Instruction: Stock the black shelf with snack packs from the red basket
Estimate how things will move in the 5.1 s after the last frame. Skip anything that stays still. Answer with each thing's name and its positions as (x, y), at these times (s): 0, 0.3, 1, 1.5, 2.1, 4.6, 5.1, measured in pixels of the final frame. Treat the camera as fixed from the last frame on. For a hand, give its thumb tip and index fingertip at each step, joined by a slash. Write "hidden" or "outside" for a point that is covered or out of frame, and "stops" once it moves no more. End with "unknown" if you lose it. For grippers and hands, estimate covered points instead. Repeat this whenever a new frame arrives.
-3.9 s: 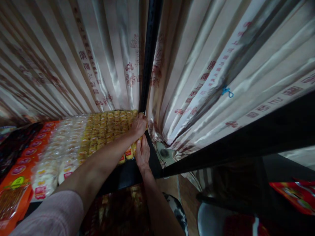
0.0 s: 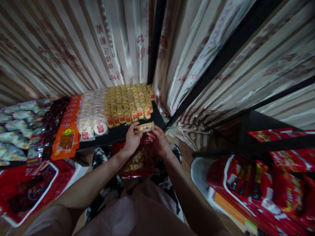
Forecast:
small yellow snack pack with red label: (146, 127) (145, 128) (150, 112) (153, 90) (155, 97) stops
left hand: (141, 132)/(140, 124) (139, 131)/(143, 125) (145, 109)/(145, 102) (151, 89)/(155, 83) (154, 95)/(158, 94) unknown
right hand: (152, 129)/(153, 126) (153, 124)/(152, 125) (155, 114)/(157, 109) (148, 108)/(149, 103) (154, 104)/(154, 101) unknown

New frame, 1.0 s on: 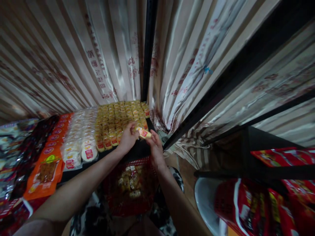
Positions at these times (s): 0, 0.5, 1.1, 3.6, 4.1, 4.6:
small yellow snack pack with red label: (144, 133) (147, 109) (149, 115) stops
left hand: (138, 132)/(138, 123) (144, 108)/(148, 102) (147, 114)/(152, 112) unknown
right hand: (148, 137)/(151, 130) (142, 129)/(143, 122) (148, 124)/(148, 119) unknown

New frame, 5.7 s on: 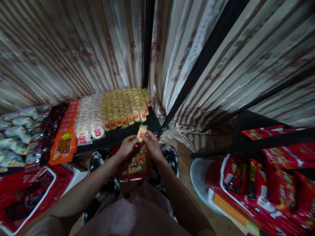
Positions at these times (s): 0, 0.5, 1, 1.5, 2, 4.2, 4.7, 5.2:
small yellow snack pack with red label: (142, 132) (141, 114) (150, 98) (151, 100) (149, 100) (150, 103) stops
left hand: (139, 136)/(139, 136) (142, 110)/(141, 108) (151, 98)/(150, 95) (150, 100)/(150, 98) (150, 100)/(150, 97) unknown
right hand: (142, 135)/(142, 130) (148, 117)/(148, 112) (145, 113)/(147, 108) (150, 111)/(152, 107) (149, 108)/(150, 105) (133, 163)/(133, 165) unknown

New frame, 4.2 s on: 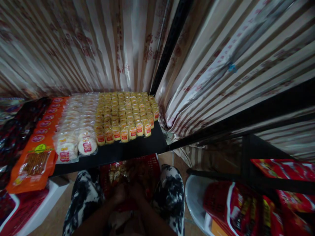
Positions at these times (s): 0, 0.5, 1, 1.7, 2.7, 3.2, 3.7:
small yellow snack pack with red label: hidden hidden (139, 170) (145, 158) (148, 132) (155, 115) (157, 115)

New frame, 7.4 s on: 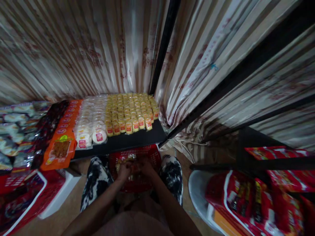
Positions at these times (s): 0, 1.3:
right hand: (139, 166)/(136, 165) (153, 129)/(152, 123)

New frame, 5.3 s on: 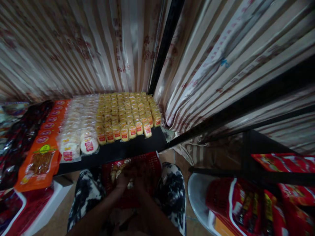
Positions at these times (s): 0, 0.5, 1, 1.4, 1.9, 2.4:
small yellow snack pack with red label: hidden (132, 174) (146, 167) (150, 155) (147, 125) (154, 122)
left hand: (131, 174)/(131, 173) (132, 172)/(133, 169) (143, 175)/(142, 169) (147, 154)/(146, 145) (145, 124)/(144, 118) (154, 121)/(155, 115)

